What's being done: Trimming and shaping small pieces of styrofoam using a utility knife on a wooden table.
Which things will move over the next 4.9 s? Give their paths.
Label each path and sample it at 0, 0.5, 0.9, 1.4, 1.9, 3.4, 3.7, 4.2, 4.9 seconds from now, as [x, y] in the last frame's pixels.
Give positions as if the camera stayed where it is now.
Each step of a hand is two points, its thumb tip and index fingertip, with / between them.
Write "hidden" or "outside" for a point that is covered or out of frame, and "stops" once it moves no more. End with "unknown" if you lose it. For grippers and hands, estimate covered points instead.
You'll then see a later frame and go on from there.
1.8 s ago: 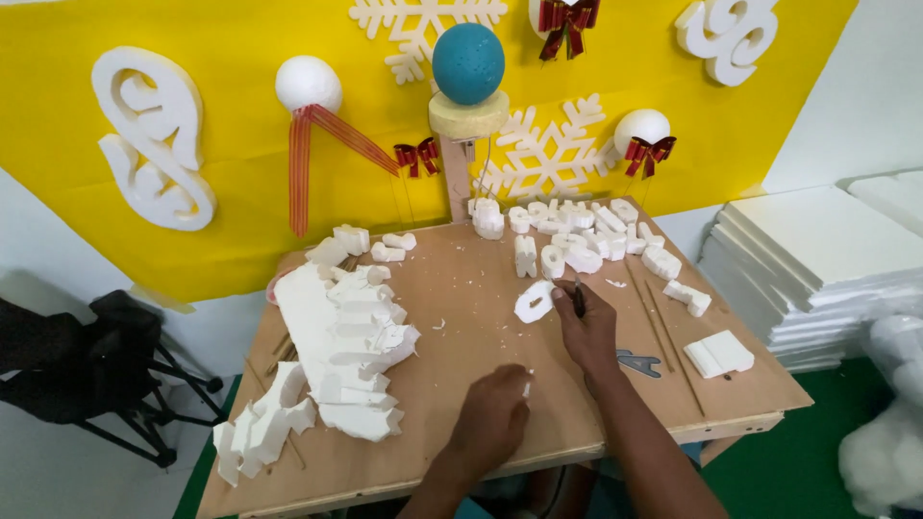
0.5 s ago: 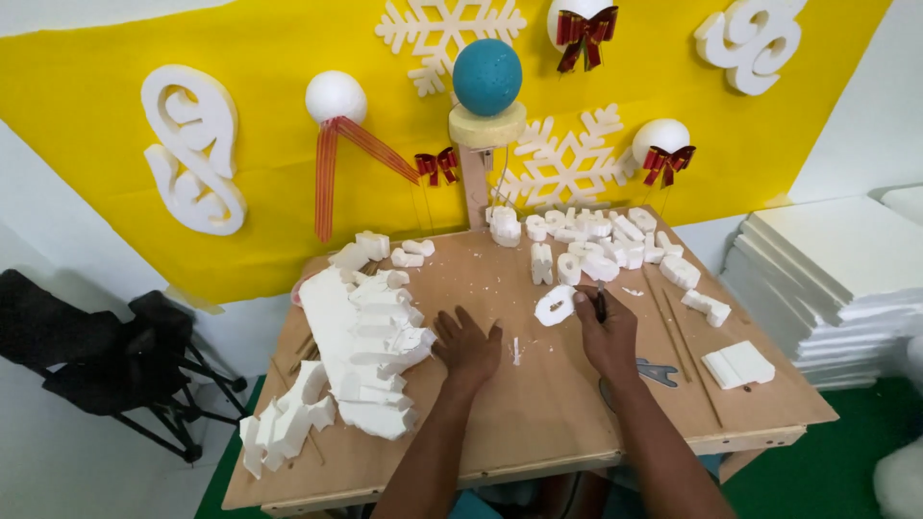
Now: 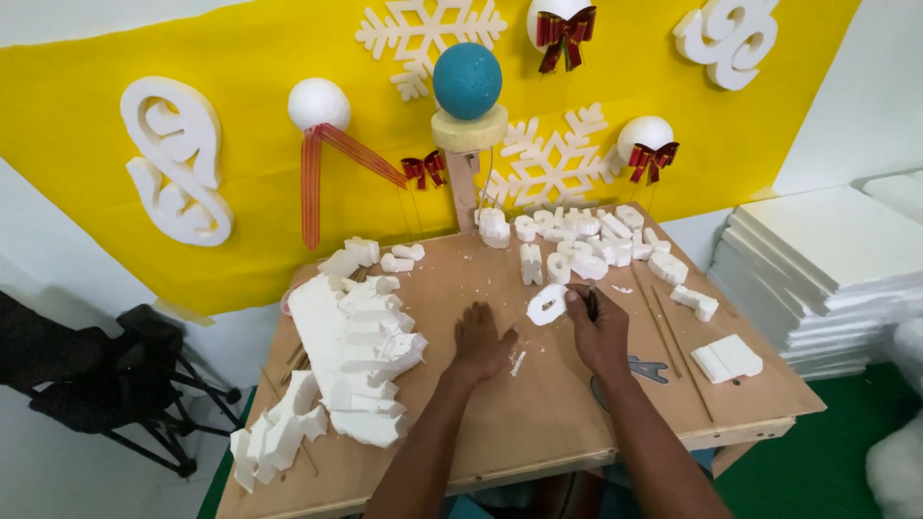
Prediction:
white foam letter O: [547, 304] [556, 297] [553, 301] [532, 307] [497, 303] [496, 314] stops
black utility knife: [591, 303] [601, 298] [597, 301] [573, 303] [547, 275] [545, 298] [533, 310] [532, 316] [521, 314]
left hand: [516, 329]/[485, 306] [550, 330]/[539, 303] [531, 314]/[525, 286] [526, 298]/[528, 292] [494, 309]/[487, 296] [491, 318]/[487, 306] [493, 319]/[492, 305] [487, 314]/[492, 303] [487, 313]/[495, 306]
right hand: [573, 291]/[566, 289] [584, 284]/[574, 281] [580, 287]/[572, 285] [551, 294]/[546, 289] [558, 276]/[535, 278] [541, 295]/[536, 315] [532, 302]/[528, 323] [526, 314]/[514, 297] [521, 318]/[502, 299]

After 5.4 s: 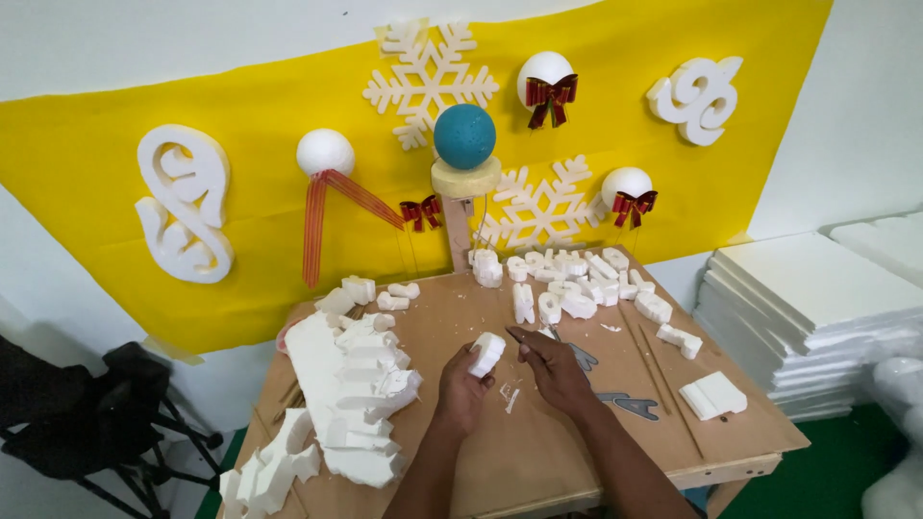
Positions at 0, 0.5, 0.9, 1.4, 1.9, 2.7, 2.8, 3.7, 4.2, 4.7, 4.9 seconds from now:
white foam letter O: [486, 353] [481, 360] [486, 347] [494, 346] [501, 345] [494, 346] [494, 346] [503, 351] [515, 344] [512, 354] [509, 357]
black utility knife: [524, 343] [518, 358] [533, 347] [536, 350] [527, 363] [538, 352] [537, 352] [541, 349] [554, 337] [544, 346] [540, 347]
left hand: [476, 350]/[483, 344] [468, 345]/[485, 352] [472, 342]/[480, 348] [488, 348]/[485, 347] [495, 353]/[491, 353] [492, 349]/[485, 342] [493, 350]/[483, 343] [513, 368]/[492, 349] [490, 360]/[480, 345] [498, 354]/[496, 343] [503, 357]/[498, 345]
right hand: [524, 347]/[510, 327] [515, 356]/[503, 336] [521, 348]/[515, 332] [521, 351]/[518, 341] [506, 363]/[505, 342] [524, 349]/[524, 363] [523, 351]/[524, 366] [521, 351]/[517, 350] [531, 334]/[526, 339] [528, 346]/[519, 341] [524, 347]/[515, 341]

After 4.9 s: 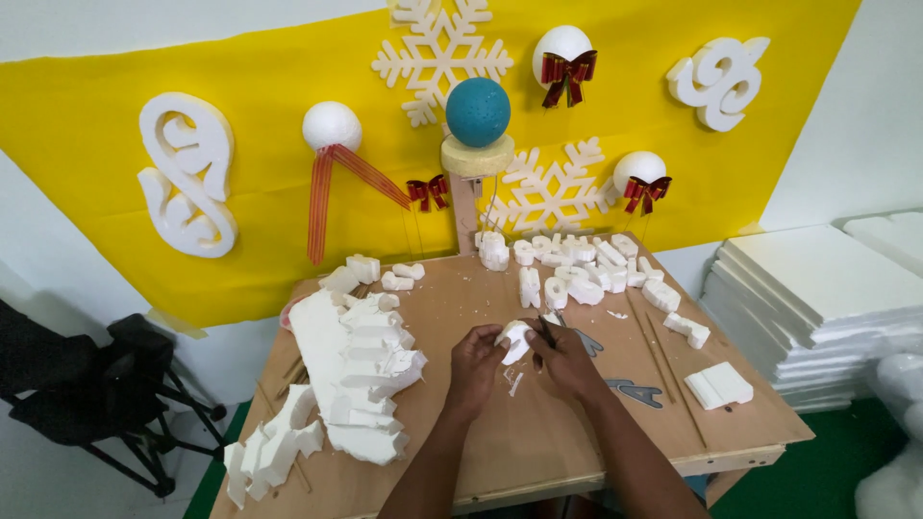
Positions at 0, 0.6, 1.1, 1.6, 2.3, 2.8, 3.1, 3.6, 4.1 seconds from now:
white foam letter O: [515, 340] [502, 332] [501, 333] [501, 337] [493, 341] stops
black utility knife: [547, 332] [550, 325] [529, 327] [528, 335] [527, 338] [524, 345] stops
right hand: [530, 331]/[521, 324] [542, 319]/[523, 323] [534, 319]/[522, 351] [526, 336]/[511, 320] [525, 342]/[511, 324] [522, 344]/[503, 329] [522, 346]/[504, 329] [518, 350]/[503, 342] [520, 351]/[504, 346]

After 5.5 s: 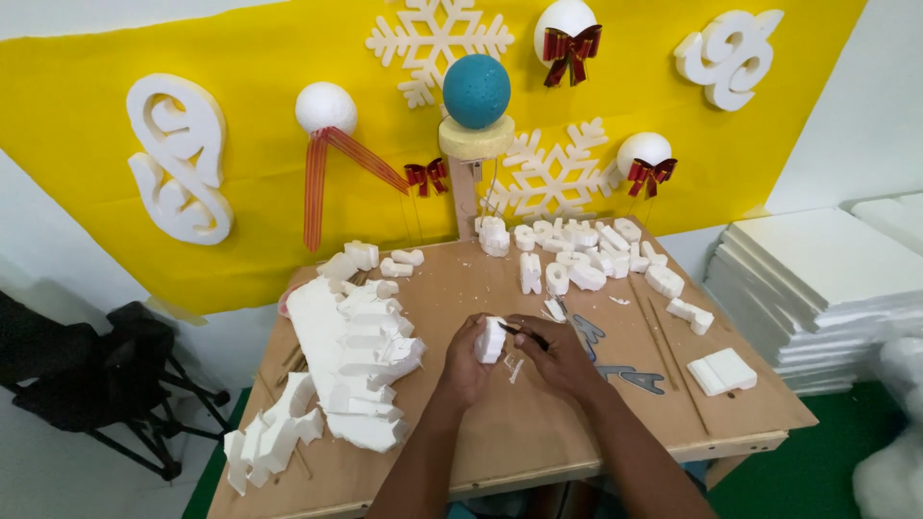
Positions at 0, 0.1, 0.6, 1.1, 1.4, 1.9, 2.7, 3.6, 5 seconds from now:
left hand: [482, 319]/[490, 320] [483, 318]/[491, 321] [482, 315]/[496, 324] [486, 316]/[488, 312] [495, 322]/[489, 313] [500, 322]/[490, 312] [503, 325]/[494, 313] [499, 330]/[495, 313] [500, 336]/[498, 319]

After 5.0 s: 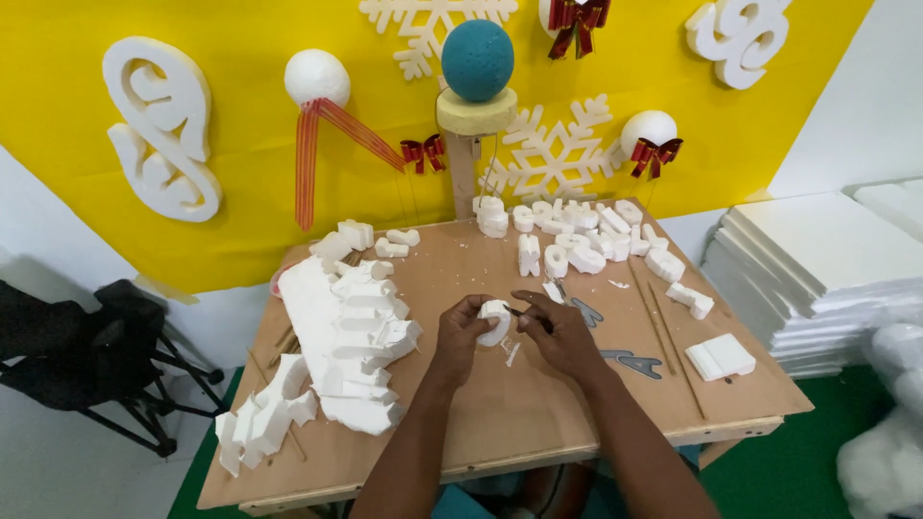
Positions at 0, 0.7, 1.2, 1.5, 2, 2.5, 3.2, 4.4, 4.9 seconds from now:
white foam letter O: [493, 321] [494, 320] [504, 327] [502, 326] [512, 328] [504, 309] [504, 307] [558, 295] [535, 310]
black utility knife: [528, 316] [529, 313] [545, 311] [555, 299] [555, 300] [553, 302] [556, 300] [601, 285] [563, 293]
left hand: [498, 319]/[495, 302] [496, 318]/[494, 303] [510, 333]/[508, 312] [499, 319]/[499, 306] [512, 317]/[506, 307] [495, 307]/[487, 299] [475, 297]/[481, 304] [472, 309]/[473, 301] [473, 309]/[474, 302]
right hand: [523, 315]/[512, 295] [526, 313]/[514, 296] [522, 313]/[518, 316] [531, 298]/[531, 324] [529, 302]/[524, 305] [531, 306]/[532, 316] [525, 312]/[526, 299] [583, 301]/[583, 292] [556, 312]/[558, 309]

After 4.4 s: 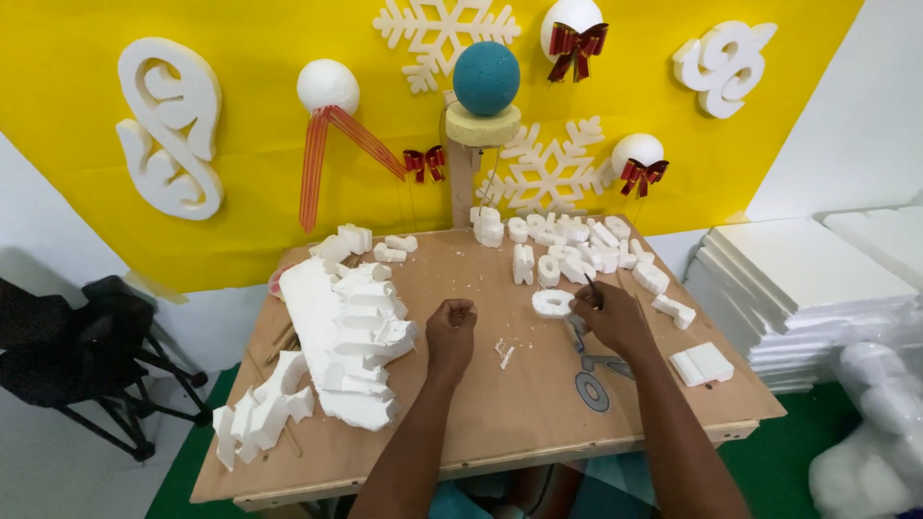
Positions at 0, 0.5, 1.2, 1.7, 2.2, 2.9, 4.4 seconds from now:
white foam letter O: [552, 303] [529, 316] [529, 316] [529, 316] [529, 316] [529, 316] hidden
black utility knife: [594, 293] [557, 300] [579, 308] [589, 303] [594, 303] [593, 307] [512, 323]
narrow white foam letter: [674, 310] [674, 310] [674, 310] [674, 310] [674, 310] [674, 310] [499, 316]
left hand: [471, 312]/[472, 305] [472, 312]/[473, 306] [490, 318]/[488, 311] [487, 313]/[489, 313] [490, 318]/[491, 316] [492, 318]/[487, 310] [495, 316]/[493, 304]
right hand: [577, 308]/[577, 299] [551, 318]/[552, 315] [583, 319]/[578, 306] [599, 312]/[596, 300] [596, 314]/[592, 292] [589, 317]/[588, 307] [499, 338]/[508, 309]

